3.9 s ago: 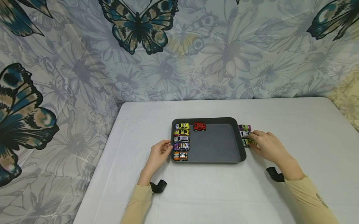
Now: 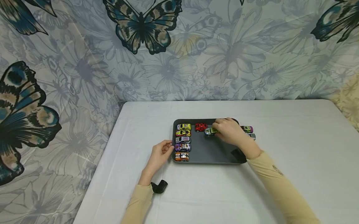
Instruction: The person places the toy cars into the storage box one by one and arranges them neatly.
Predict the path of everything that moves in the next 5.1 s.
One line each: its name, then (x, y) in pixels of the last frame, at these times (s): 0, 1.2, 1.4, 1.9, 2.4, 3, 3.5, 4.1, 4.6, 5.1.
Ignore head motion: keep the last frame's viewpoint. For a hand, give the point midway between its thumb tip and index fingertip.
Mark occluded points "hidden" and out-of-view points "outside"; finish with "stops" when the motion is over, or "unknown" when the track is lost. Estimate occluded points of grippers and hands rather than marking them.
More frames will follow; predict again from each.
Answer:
green and silver toy car: (213, 132) (203, 133) stops
right hand: (220, 133) (209, 135) (209, 135) (208, 135) (208, 136) (213, 134) (222, 131) (239, 129) (250, 132) (254, 135)

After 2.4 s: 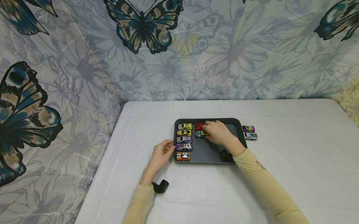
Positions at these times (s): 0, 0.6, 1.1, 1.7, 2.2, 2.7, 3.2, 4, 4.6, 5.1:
white and black toy car: (250, 136) (250, 136) (250, 136) (250, 136) (250, 136) (251, 136) (251, 135) (251, 136) (253, 134) (255, 130)
right hand: (210, 136) (214, 134) (223, 130) (241, 129) (252, 132) (256, 135) (256, 136) (257, 137) (261, 135) (263, 131)

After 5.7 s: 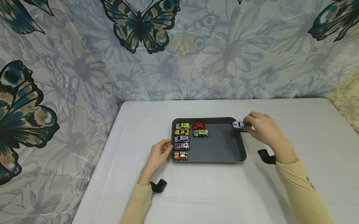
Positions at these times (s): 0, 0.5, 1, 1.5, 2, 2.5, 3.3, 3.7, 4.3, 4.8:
white and black toy car: (242, 125) (229, 126) (218, 129) (210, 133) (206, 136) (203, 138) (201, 140) stops
right hand: (250, 126) (237, 127) (226, 130) (217, 134) (213, 137) (210, 139) (209, 141) stops

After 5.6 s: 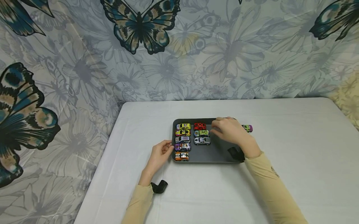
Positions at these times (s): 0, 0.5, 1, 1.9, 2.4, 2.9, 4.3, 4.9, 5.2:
purple and green toy car: (247, 128) (247, 128) (247, 128) (247, 128) (246, 128) (247, 128) (249, 123) (234, 126) (226, 129)
right hand: (217, 131) (234, 126) (244, 125) (252, 129) (252, 128) (253, 129) (258, 124) (242, 127) (234, 130)

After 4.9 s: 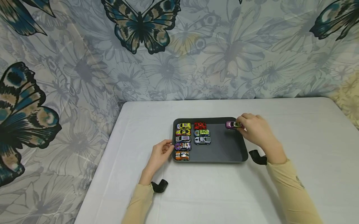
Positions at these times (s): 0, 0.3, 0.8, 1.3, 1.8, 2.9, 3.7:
purple and green toy car: (234, 125) (226, 129) (216, 136) (209, 141) (205, 144) (203, 147) hidden
right hand: (243, 127) (234, 130) (223, 137) (217, 142) (214, 146) (212, 148) unknown

